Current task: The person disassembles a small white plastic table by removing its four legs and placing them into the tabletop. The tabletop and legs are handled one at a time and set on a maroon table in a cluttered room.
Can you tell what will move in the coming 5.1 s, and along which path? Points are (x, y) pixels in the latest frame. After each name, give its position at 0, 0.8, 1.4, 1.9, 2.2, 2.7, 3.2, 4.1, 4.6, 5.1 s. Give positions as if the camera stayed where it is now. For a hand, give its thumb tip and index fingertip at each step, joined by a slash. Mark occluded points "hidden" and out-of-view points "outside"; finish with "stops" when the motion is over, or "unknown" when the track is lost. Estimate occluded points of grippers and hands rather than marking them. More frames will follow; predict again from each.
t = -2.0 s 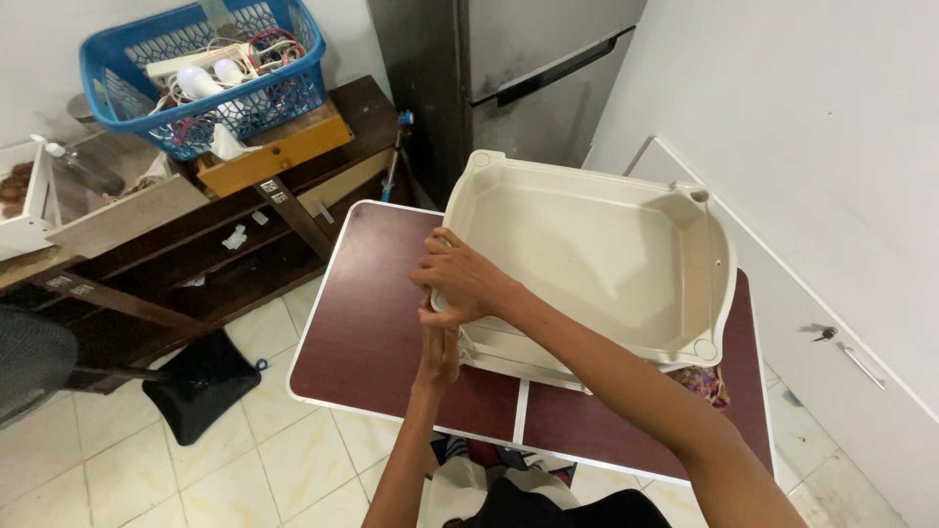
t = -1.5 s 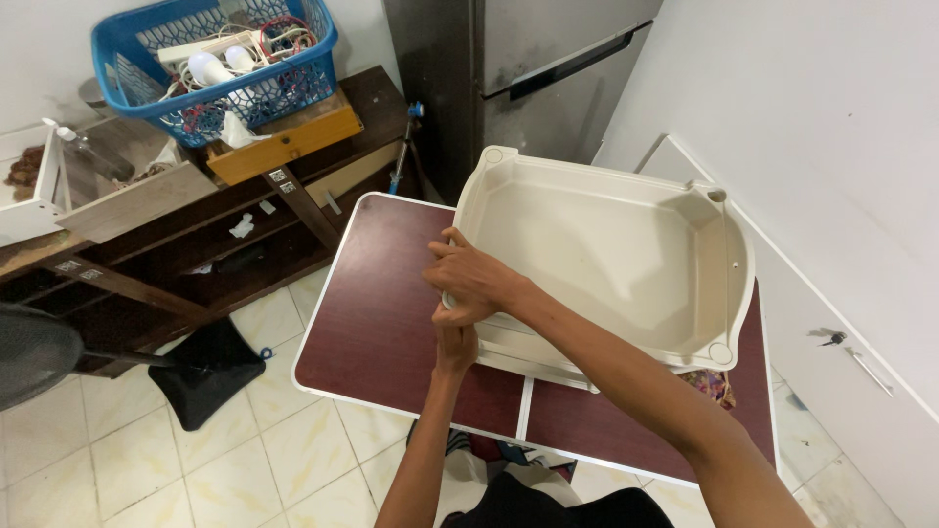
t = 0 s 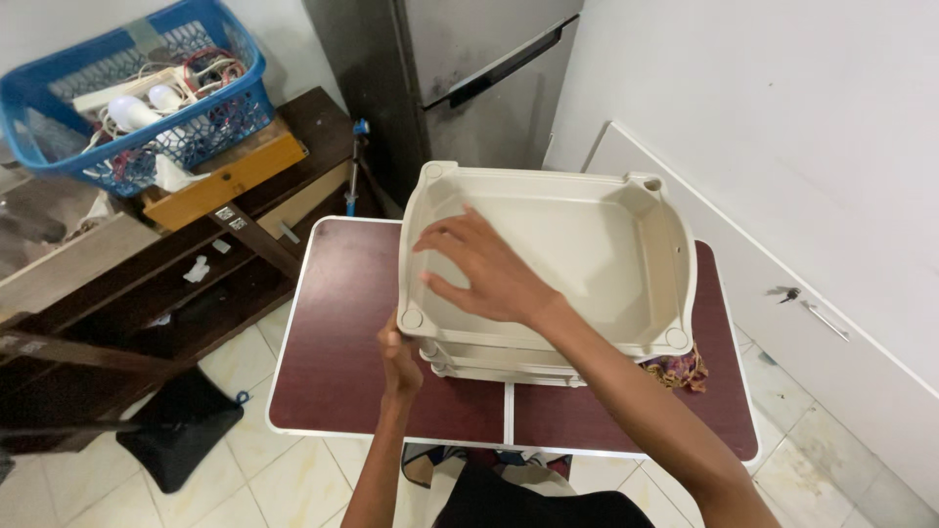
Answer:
left hand: (392, 348)/(419, 312) (400, 214)/(437, 216) (428, 189)/(422, 190) (446, 187)/(436, 178) (445, 189)/(432, 172) (448, 184)/(433, 169) (447, 185)/(434, 168) (444, 184)/(430, 168) (450, 186)/(436, 170) (451, 189)/(436, 175)
right hand: (428, 280)/(423, 251) (681, 197)/(635, 198) (665, 190)/(620, 190) (654, 178)/(617, 179) (651, 174)/(617, 175) (651, 171)/(623, 174) (718, 283)/(677, 267) (670, 361)/(662, 323) (711, 193)/(712, 186) (665, 207)/(655, 169)

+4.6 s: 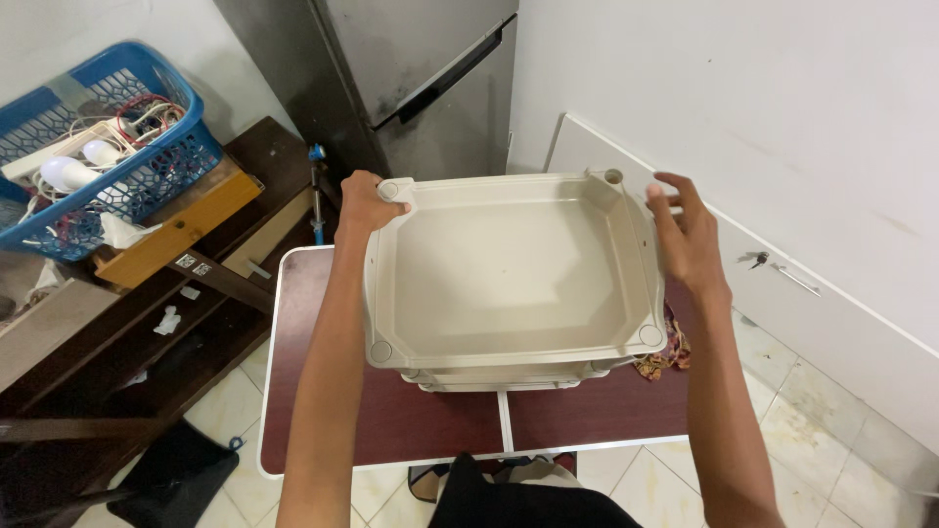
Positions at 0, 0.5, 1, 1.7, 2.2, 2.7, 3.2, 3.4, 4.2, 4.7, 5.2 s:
left hand: (407, 210)/(390, 196) (409, 212)/(392, 200) (406, 207)/(383, 180) (382, 280)/(379, 267) (392, 287)/(372, 277) (400, 360)/(391, 322) (380, 357)/(377, 315) (345, 304)/(368, 291) (391, 214)/(392, 201) stops
right hand: (656, 193)/(660, 182) (621, 205)/(606, 168) (610, 198)/(621, 152) (641, 261)/(657, 239) (643, 263)/(650, 246) (641, 266)/(648, 252) (641, 265)/(649, 248) (642, 266)/(650, 250) (642, 264)/(647, 252) (653, 208)/(655, 208) (596, 206)/(610, 166)

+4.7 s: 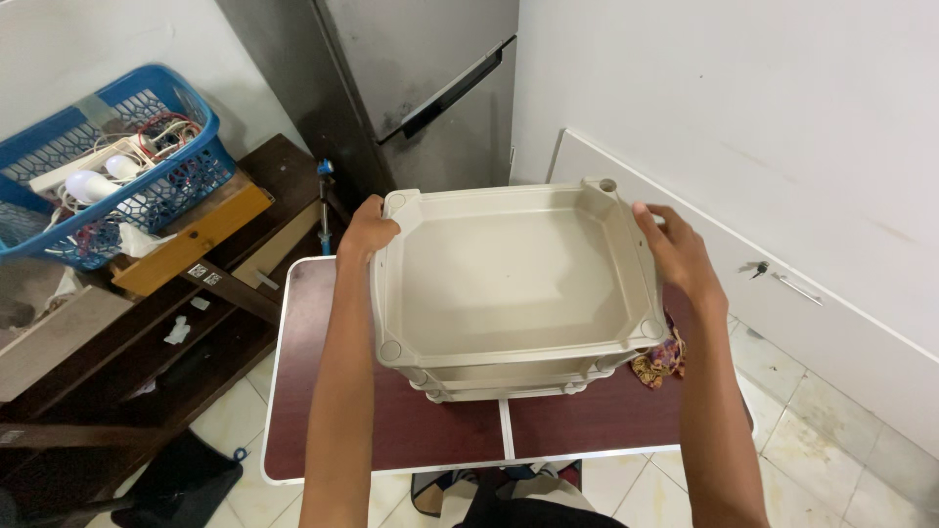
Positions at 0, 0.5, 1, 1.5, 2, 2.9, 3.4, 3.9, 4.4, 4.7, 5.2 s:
cream plastic tray tabletop: (515, 274) (516, 275) (516, 273) (510, 275) (512, 280) (519, 265) (534, 235) (486, 235) (375, 265) (273, 307) (252, 355)
left hand: (393, 228)/(393, 210) (392, 228)/(393, 213) (393, 228)/(394, 212) (395, 224)/(390, 209) (393, 289)/(399, 280) (386, 278)/(395, 265) (407, 276)/(391, 248) (346, 302)/(343, 290) (273, 365)/(267, 335) (216, 441)/(208, 412) (228, 467)/(236, 455)
right hand: (644, 214)/(648, 216) (593, 216)/(606, 178) (599, 219)/(611, 180) (616, 252)/(662, 214) (643, 313)/(645, 298) (655, 309)/(687, 294) (651, 273)/(700, 260) (619, 220)/(633, 186) (509, 204)/(510, 173) (390, 198)/(408, 159) (321, 242)/(323, 215)

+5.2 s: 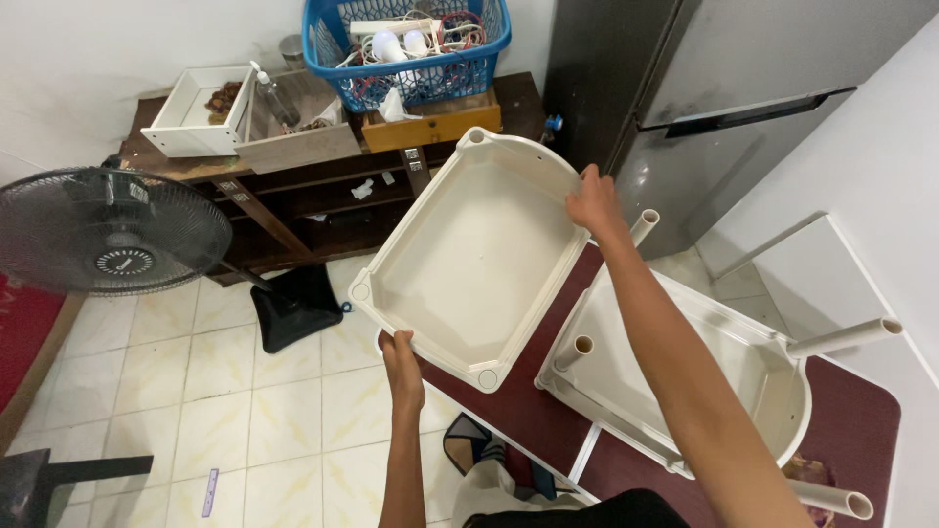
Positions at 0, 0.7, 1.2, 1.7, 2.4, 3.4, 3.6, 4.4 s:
cream plastic tray tabletop: (474, 258) (474, 290) (478, 297) (485, 293) (482, 296) (533, 302) stops
left hand: (406, 331)/(409, 324) (416, 344)/(405, 337) (428, 342)/(420, 332) (442, 342)/(434, 332) (443, 335)/(408, 332) (721, 286)/(725, 273) (764, 341)/(778, 320) (778, 507)/(798, 473)
right hand: (567, 194)/(583, 171) (517, 235)/(533, 211) (522, 258)/(535, 233) (521, 257)/(535, 233) (474, 237)/(498, 221) (849, 361)/(867, 343) (909, 412)/(919, 395) (803, 455)/(797, 477)

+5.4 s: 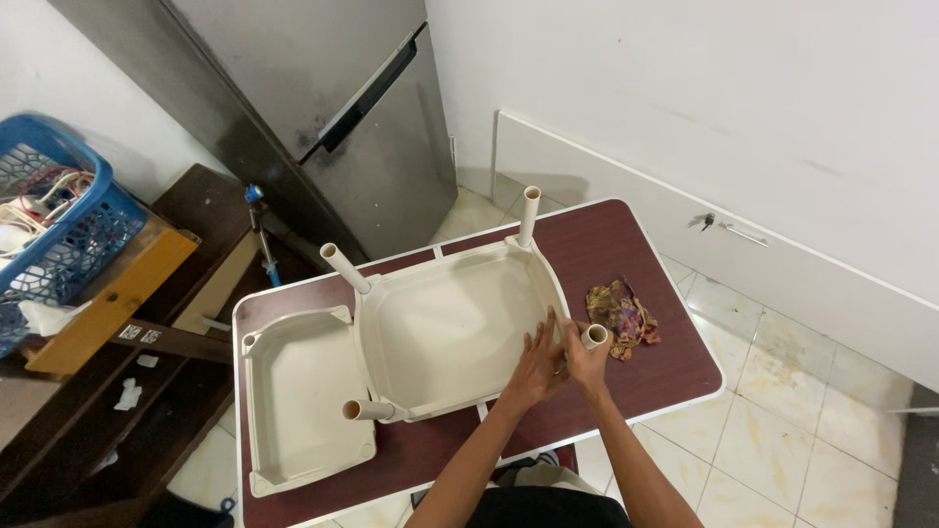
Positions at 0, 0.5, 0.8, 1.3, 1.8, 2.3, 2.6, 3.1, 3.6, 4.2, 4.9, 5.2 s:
cream plastic tube leg: (585, 343) (584, 341) (583, 344) (586, 337) (582, 333) (607, 317) (594, 317) (527, 283) (505, 288) (355, 320) (282, 416) (328, 418)
left hand: (571, 372)/(571, 334) (573, 370)/(571, 335) (568, 376)/(572, 330) (572, 370)/(571, 339) (575, 367)/(570, 327) (572, 338)/(573, 316) (586, 359)/(581, 304) (531, 282)/(534, 268) (514, 295)/(507, 271) (363, 341)/(342, 312) (286, 429)/(280, 421) (328, 431)/(321, 424)
right hand: (567, 321)/(564, 337) (562, 327)/(560, 339) (566, 322)/(565, 335) (566, 326)/(561, 335) (563, 325)/(566, 335) (615, 269)/(604, 282) (597, 266)/(604, 241) (545, 316)/(525, 306) (510, 339)/(501, 331) (371, 380)/(365, 352) (298, 459)/(296, 430) (339, 454)/(340, 432)

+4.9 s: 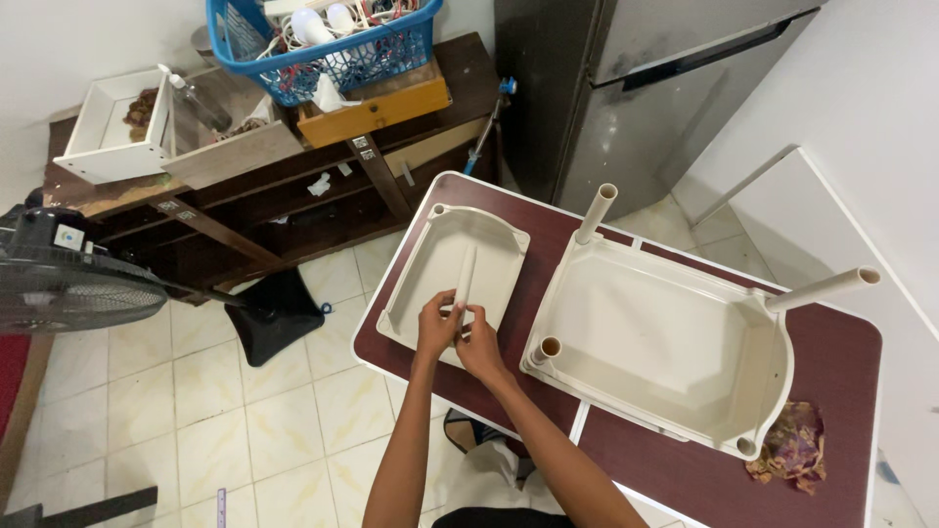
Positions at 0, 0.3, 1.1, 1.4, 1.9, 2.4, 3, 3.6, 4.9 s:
cream plastic tube leg: (462, 290) (474, 311) (487, 313) stops
cream plastic tube leg: (543, 352) (543, 352) (543, 352) (543, 352) (543, 348) (547, 344) (544, 339) (548, 344) (628, 300)
left hand: (462, 303)/(458, 293) (471, 323)/(467, 313) (479, 314)/(478, 312) (482, 319)/(486, 300) (559, 370)/(558, 318) (556, 347)/(554, 343) (554, 343)/(549, 343) (553, 347)/(548, 346) (618, 352)/(620, 330)
right hand: (457, 333)/(467, 310) (466, 347)/(475, 330) (473, 340)/(479, 319) (452, 341)/(452, 318) (505, 355)/(517, 346) (514, 337)/(542, 355) (523, 335)/(541, 353) (528, 336)/(543, 357) (663, 297)/(664, 264)

